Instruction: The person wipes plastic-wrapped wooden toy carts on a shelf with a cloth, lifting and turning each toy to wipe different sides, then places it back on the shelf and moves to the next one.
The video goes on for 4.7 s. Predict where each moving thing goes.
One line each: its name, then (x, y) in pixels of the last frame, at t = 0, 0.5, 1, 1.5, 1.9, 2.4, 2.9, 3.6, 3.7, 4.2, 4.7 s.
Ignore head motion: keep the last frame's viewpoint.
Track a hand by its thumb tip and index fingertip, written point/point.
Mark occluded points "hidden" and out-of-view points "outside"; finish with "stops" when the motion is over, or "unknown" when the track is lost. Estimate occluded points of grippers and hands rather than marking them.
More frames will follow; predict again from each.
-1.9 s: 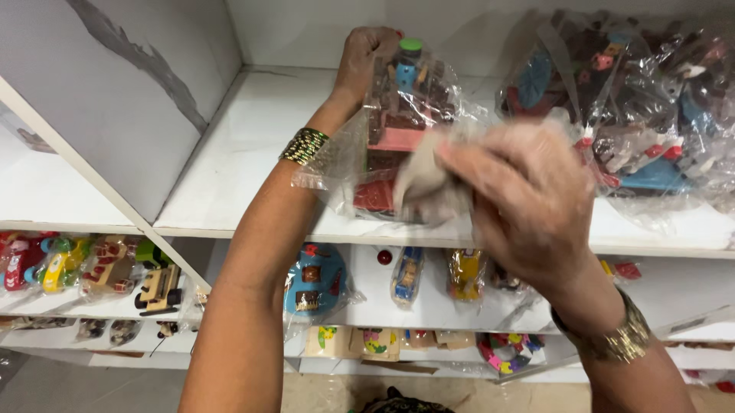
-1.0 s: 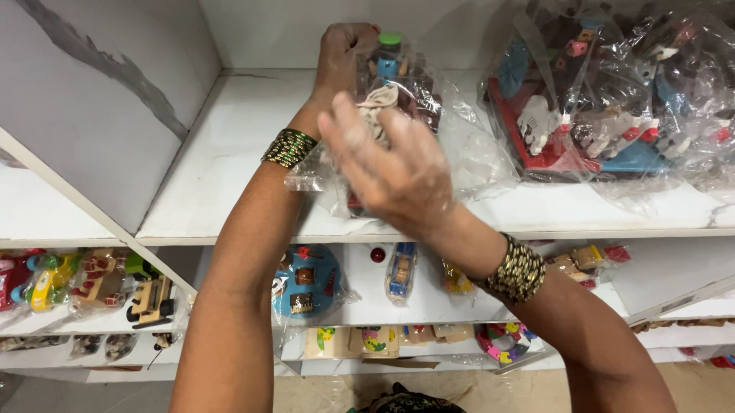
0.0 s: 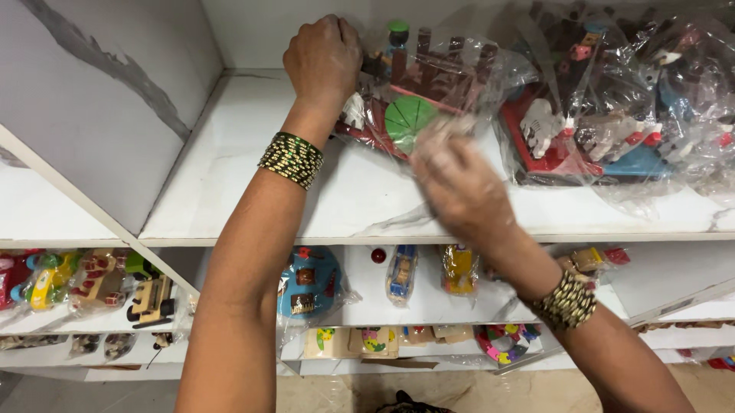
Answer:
plastic-wrapped wooden toy cart with green wheels: (419, 98) (424, 85) (438, 83) (421, 80) (433, 78) (433, 77) (430, 79) (423, 74) (421, 75) (425, 78) (426, 86)
beige wiping cloth: (440, 138) (439, 150) (387, 79) (458, 55) (356, 142) (398, 162) (485, 154) (457, 188) (459, 189) (468, 188) (458, 186)
left hand: (344, 20)/(338, 40) (392, 31)/outside (389, 26)/(395, 30) (389, 32)/(396, 12) (392, 27)/(381, 42) (399, 28)/(385, 41) (399, 26)/(372, 55) (398, 42)/(361, 54) (396, 45)/(361, 58) (408, 50)/(364, 54) (422, 133)/(368, 61)
right hand: (434, 169)/(417, 149) (443, 159)/(437, 141) (393, 106)/(372, 91) (454, 99)/(453, 59) (364, 160)/(351, 151) (416, 191)/(386, 158) (477, 175)/(462, 158) (467, 213)/(456, 196) (479, 206)/(465, 188) (477, 210)/(474, 197) (464, 209)/(462, 192)

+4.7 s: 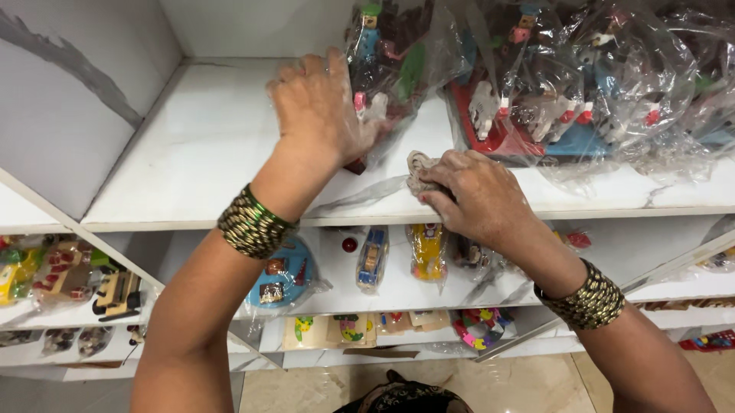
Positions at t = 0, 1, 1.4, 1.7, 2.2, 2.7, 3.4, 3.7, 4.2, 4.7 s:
plastic-wrapped wooden toy cart with green wheels: (388, 75) (395, 72) (403, 72) (390, 74) (303, 81) (266, 82) (205, 36) (216, 37) (259, 53) (317, 84)
beige wiping cloth: (423, 174) (445, 152) (389, 176) (440, 167) (403, 120) (369, 97) (324, 143) (295, 172) (228, 240) (414, 192)
left hand: (386, 122)/(330, 50) (408, 98)/(360, 55) (417, 104)/(369, 62) (394, 103)/(349, 73) (310, 128)/(263, 82) (259, 118)/(197, 62) (243, 71)/outside (240, 57)/outside (269, 48)/(220, 22) (314, 107)/(256, 50)
right hand: (429, 196)/(427, 180) (443, 179)/(436, 160) (378, 217)/(374, 199) (418, 202)/(413, 173) (372, 154)/(375, 119) (357, 110)/(355, 104) (229, 76)/(228, 67) (204, 150)/(199, 144) (270, 252)/(249, 274) (417, 223)/(409, 207)

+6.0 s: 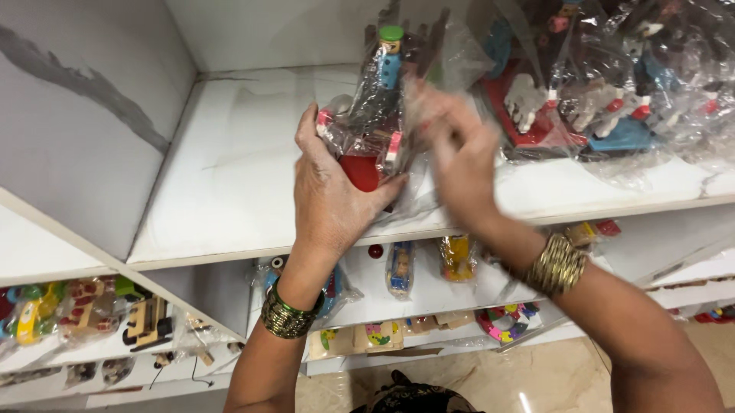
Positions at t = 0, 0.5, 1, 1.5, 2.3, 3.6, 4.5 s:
plastic-wrapped wooden toy cart with green wheels: (379, 115) (385, 112) (384, 110) (388, 106) (419, 111) (402, 117) (375, 113)
beige wiping cloth: (420, 112) (453, 87) (417, 190) (404, 139) (426, 167) (460, 122) (420, 159)
left hand: (403, 179)/(310, 104) (401, 175)/(317, 108) (407, 177)/(324, 111) (410, 179)/(333, 114) (402, 183)/(371, 120) (371, 188)/(349, 178) (412, 179)/(317, 99)
right hand: (433, 122)/(418, 90) (462, 84)/(456, 64) (421, 182)/(420, 171) (430, 155)/(419, 121) (448, 192)/(429, 160) (461, 150)/(461, 137) (423, 174)/(419, 148)

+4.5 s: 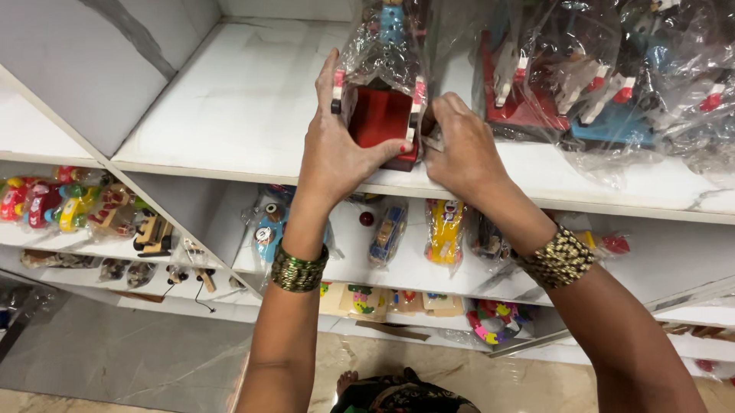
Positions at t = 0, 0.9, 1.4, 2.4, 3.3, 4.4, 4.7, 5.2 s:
plastic-wrapped wooden toy cart with green wheels: (385, 75) (351, 52) (345, 52) (359, 60) (355, 68) (360, 66) (357, 58) (345, 53)
beige wiping cloth: (432, 133) (401, 129) (420, 1) outside outside outside (457, 16) (406, 65)
left hand: (412, 148)/(330, 52) (387, 118)/(291, 55) (369, 123)/(307, 92) (374, 136)/(322, 106) (371, 139)/(321, 98) (370, 131)/(295, 94) (366, 129)/(301, 95) (361, 122)/(298, 87)
right hand: (432, 149)/(433, 122) (404, 144)/(399, 139) (434, 31)/(424, 1) outside outside (447, 38)/outside (443, 54)/(451, 26) (407, 86)/(406, 70)

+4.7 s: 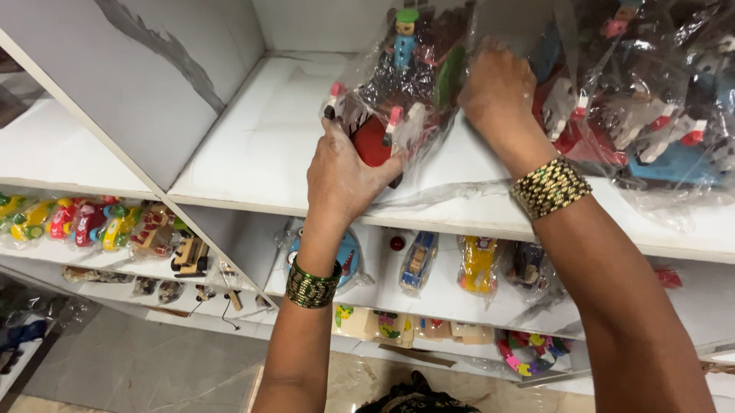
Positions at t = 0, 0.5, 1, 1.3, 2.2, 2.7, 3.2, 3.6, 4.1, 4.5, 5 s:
plastic-wrapped wooden toy cart with green wheels: (400, 92) (388, 88) (377, 84) (371, 74) (394, 75) (429, 90) (461, 83) stops
beige wiping cloth: (491, 46) (440, 93) (436, 101) (419, 133) (429, 176) (498, 166) (470, 174) (433, 153) (344, 95) (278, 129) (289, 115)
left hand: (403, 158)/(339, 124) (398, 151)/(337, 117) (394, 147)/(323, 111) (395, 136)/(313, 105) (385, 112)/(347, 97) (402, 162)/(404, 150) (454, 171)/(464, 137) (409, 146)/(406, 105) (284, 167)/(263, 117) (274, 218)/(255, 143) (277, 214)/(255, 144)
right hand: (477, 82)/(485, 55) (441, 113)/(440, 98) (434, 97)/(436, 93) (417, 141)/(409, 131) (421, 200)/(423, 181) (481, 188)/(491, 184) (463, 207)/(468, 201) (440, 178)/(443, 170) (353, 104)/(359, 105) (288, 100)/(289, 102) (311, 127)/(310, 128)

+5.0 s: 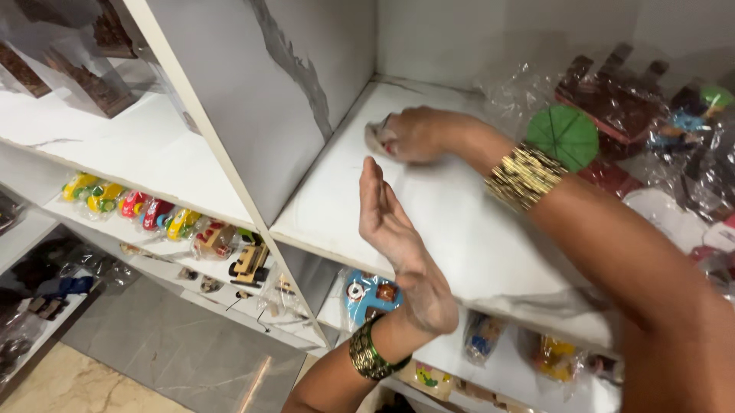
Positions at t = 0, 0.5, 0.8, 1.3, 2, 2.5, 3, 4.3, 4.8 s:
plastic-wrapped wooden toy cart with green wheels: (626, 155) (626, 155) (621, 144) (584, 139) (554, 119) (571, 114) (580, 115) (590, 103) (590, 103)
beige wiping cloth: (379, 135) (518, 252) (534, 262) (667, 139) (648, 65) (515, 145) (565, 152) (428, 139) hidden
left hand: (399, 277)/(368, 179) (496, 155)/(457, 96) (593, 67)/(547, 28) (525, 57)/(521, 34) (497, 68)/(484, 29) (518, 75)/(486, 46) (531, 145)/(491, 71) (522, 57)/(457, 4) (522, 56)/(472, 12)
right hand: (399, 152)/(396, 152) (537, 281)/(513, 260) (581, 281)/(535, 265) (656, 186)/(656, 144) (652, 109)/(641, 80) (522, 186)/(503, 162) (544, 187)/(548, 177) (426, 150)/(425, 125) (438, 149)/(434, 115)

